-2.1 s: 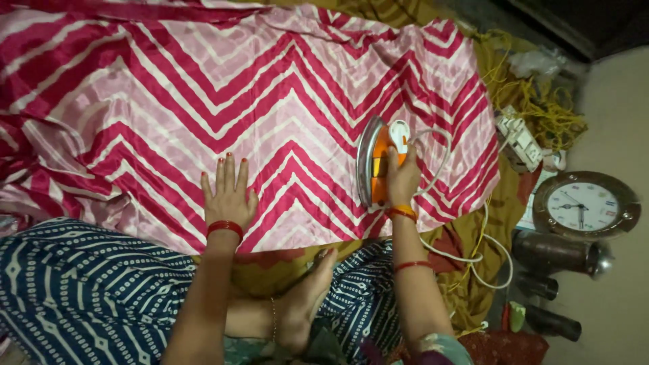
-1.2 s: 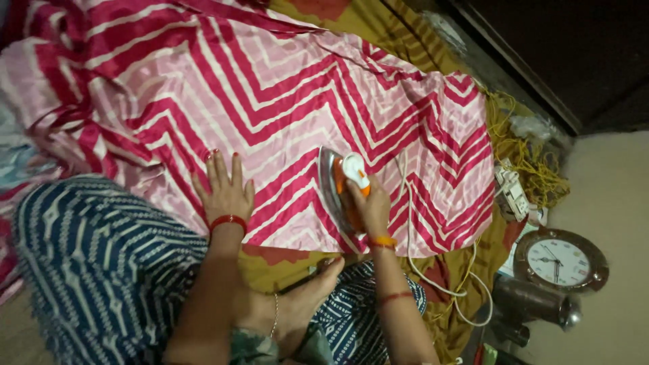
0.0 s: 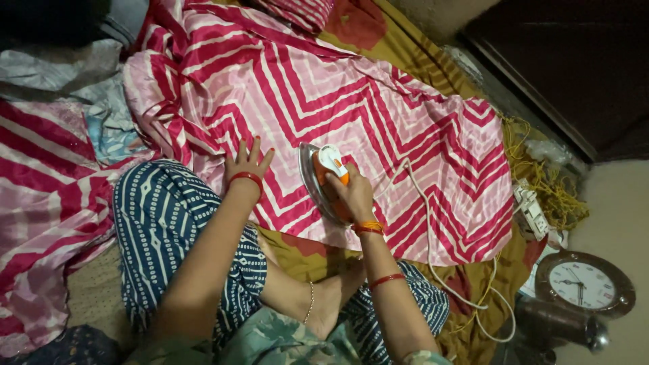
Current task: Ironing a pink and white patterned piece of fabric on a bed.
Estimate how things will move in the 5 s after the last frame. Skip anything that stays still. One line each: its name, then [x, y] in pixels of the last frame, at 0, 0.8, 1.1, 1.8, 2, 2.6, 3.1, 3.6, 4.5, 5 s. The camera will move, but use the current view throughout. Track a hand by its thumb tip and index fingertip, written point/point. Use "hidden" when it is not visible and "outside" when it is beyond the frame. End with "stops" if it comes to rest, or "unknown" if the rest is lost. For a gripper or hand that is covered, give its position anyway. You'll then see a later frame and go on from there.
orange and white electric iron: [327, 179] [309, 179] [306, 200] [306, 168] [304, 198] [326, 136] [340, 81] [313, 120] [297, 103] [292, 70]
left hand: [249, 184]/[271, 146] [245, 177]/[269, 145] [247, 156]/[258, 136] [247, 160]/[257, 135] [269, 171]/[271, 142] [266, 150]/[273, 106] [275, 125]/[275, 79] [269, 114]/[265, 72] [256, 87]/[262, 62] [247, 85]/[260, 62]
right hand: [328, 176]/[344, 173] [311, 174]/[326, 171] [311, 198]/[317, 196] [310, 160]/[319, 164] [310, 189]/[322, 191] [332, 124]/[341, 132] [348, 64]/[358, 72] [321, 115]/[331, 120] [303, 102]/[315, 100] [296, 65]/[310, 67]

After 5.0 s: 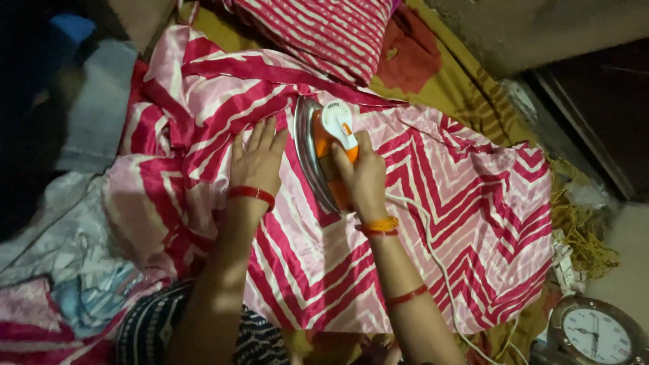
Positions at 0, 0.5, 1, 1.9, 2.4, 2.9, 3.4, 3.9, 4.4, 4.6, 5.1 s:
orange and white electric iron: [327, 152] [311, 190] [308, 175] [301, 195] [321, 176] [343, 226] [382, 177] [390, 248] [433, 186] [435, 194] [435, 244]
left hand: [264, 160]/[282, 129] [272, 161]/[281, 123] [257, 142]/[261, 100] [257, 137]/[261, 105] [276, 151]/[281, 118] [296, 166]/[303, 136] [316, 170]/[309, 137] [308, 181]/[303, 147] [311, 177]/[305, 143] [311, 176]/[305, 142] [307, 183]/[303, 148]
right hand: [333, 148]/[349, 147] [316, 193]/[331, 186] [314, 170]/[330, 165] [307, 192]/[321, 186] [328, 171]/[342, 168] [351, 223]/[362, 221] [394, 168]/[404, 169] [403, 245]/[412, 245] [448, 178]/[455, 180] [450, 184]/[459, 185] [449, 238]/[460, 237]

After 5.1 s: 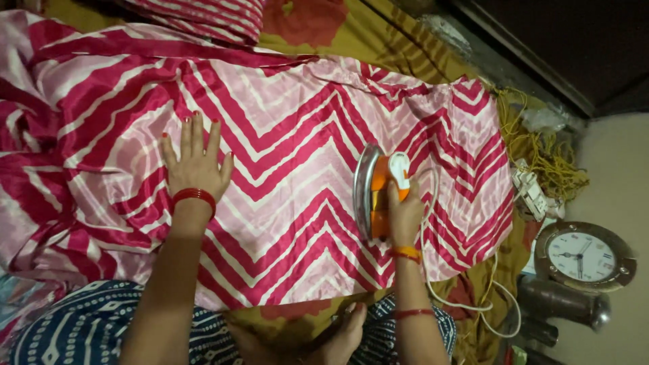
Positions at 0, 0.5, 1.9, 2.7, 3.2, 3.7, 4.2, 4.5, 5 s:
orange and white electric iron: [381, 192] [423, 143] [406, 173] [392, 118] [350, 183] [352, 124] [331, 146] [307, 162] [308, 99]
right hand: [392, 182]/[405, 180] [433, 132]/[441, 135] [416, 162]/[425, 158] [400, 106]/[409, 102] [358, 176]/[369, 172] [360, 111]/[370, 106] [336, 136]/[346, 131] [314, 156]/[330, 154] [312, 84]/[324, 80]

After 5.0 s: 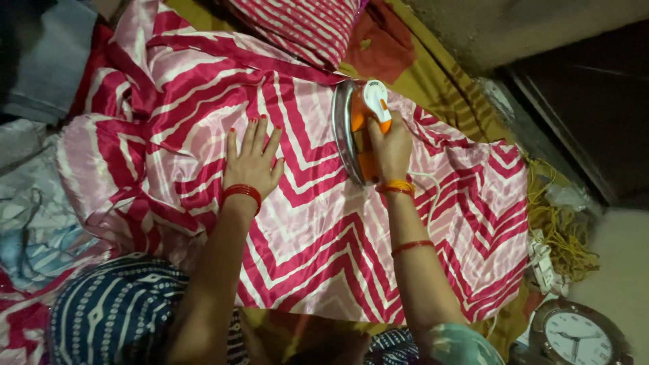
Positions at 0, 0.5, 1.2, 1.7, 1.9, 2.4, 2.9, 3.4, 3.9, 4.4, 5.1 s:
orange and white electric iron: [361, 131] [325, 213] [318, 208] [323, 220] [322, 242] [333, 209] [316, 273] [316, 249] [289, 298] [281, 264] [276, 275]
left hand: [281, 159]/[276, 126] [277, 188]/[273, 157] [270, 217]/[268, 186] [293, 254]/[285, 211] [295, 287]/[287, 233] [289, 300]/[288, 239] [281, 298]/[275, 239] [271, 290]/[271, 235] [226, 248]/[234, 206] [227, 236]/[232, 205] [233, 236]/[229, 198]
right hand: [369, 119]/[380, 117] [331, 211]/[347, 208] [326, 209]/[341, 205] [329, 215]/[345, 214] [327, 238]/[344, 237] [339, 205]/[359, 196] [323, 274]/[339, 269] [322, 247]/[338, 244] [291, 309]/[302, 289] [282, 265]/[302, 254] [274, 283]/[288, 264]

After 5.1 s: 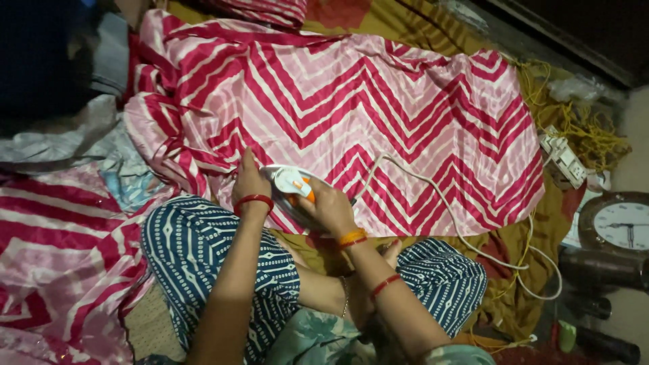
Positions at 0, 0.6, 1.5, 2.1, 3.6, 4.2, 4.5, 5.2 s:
orange and white electric iron: [298, 193] [308, 217] [324, 196] [331, 156] [331, 206] [357, 194] [383, 178] [396, 197]
left hand: [260, 179]/[249, 150] [271, 181]/[277, 162] [283, 193]/[281, 160] [287, 195]/[288, 161] [326, 208]/[331, 171] [357, 190]/[372, 167] [384, 176]/[397, 150] [401, 204]/[409, 176]
right hand: [297, 198]/[306, 184] [310, 225]/[318, 209] [327, 192]/[343, 190] [334, 149]/[350, 148] [405, 234]/[405, 232] [428, 206]/[436, 196] [422, 196]/[445, 179] [443, 201]/[454, 181]

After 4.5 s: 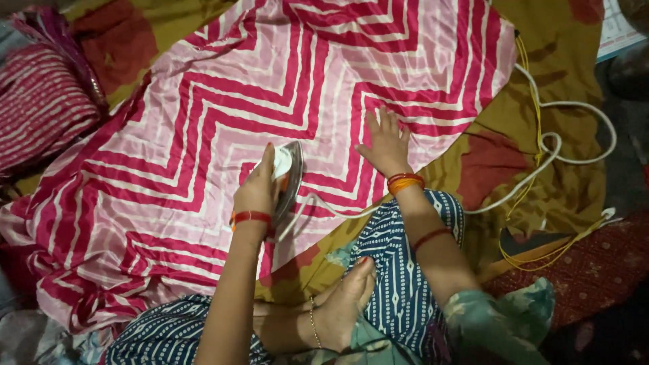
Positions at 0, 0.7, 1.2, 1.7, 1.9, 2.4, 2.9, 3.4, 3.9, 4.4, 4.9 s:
orange and white electric iron: [278, 182] [304, 192] [300, 145] [311, 190] [310, 180] [299, 156] [305, 186] [287, 161] [288, 196] [273, 162] [278, 196]
left hand: [280, 179]/[269, 146] [317, 192]/[302, 160] [300, 132]/[278, 103] [313, 191]/[297, 159] [310, 182]/[294, 147] [300, 152]/[274, 123] [307, 186]/[283, 156] [287, 152]/[258, 128] [293, 195]/[266, 171] [277, 151]/[243, 133] [232, 223]/[215, 210]
right hand: [358, 150]/[371, 113] [378, 142]/[378, 110] [379, 127]/[379, 100] [348, 146]/[349, 114] [347, 149]/[348, 115] [347, 149]/[349, 115] [348, 147]/[351, 115] [354, 149]/[356, 119] [343, 162]/[337, 133] [332, 154]/[329, 133] [272, 196]/[282, 164]

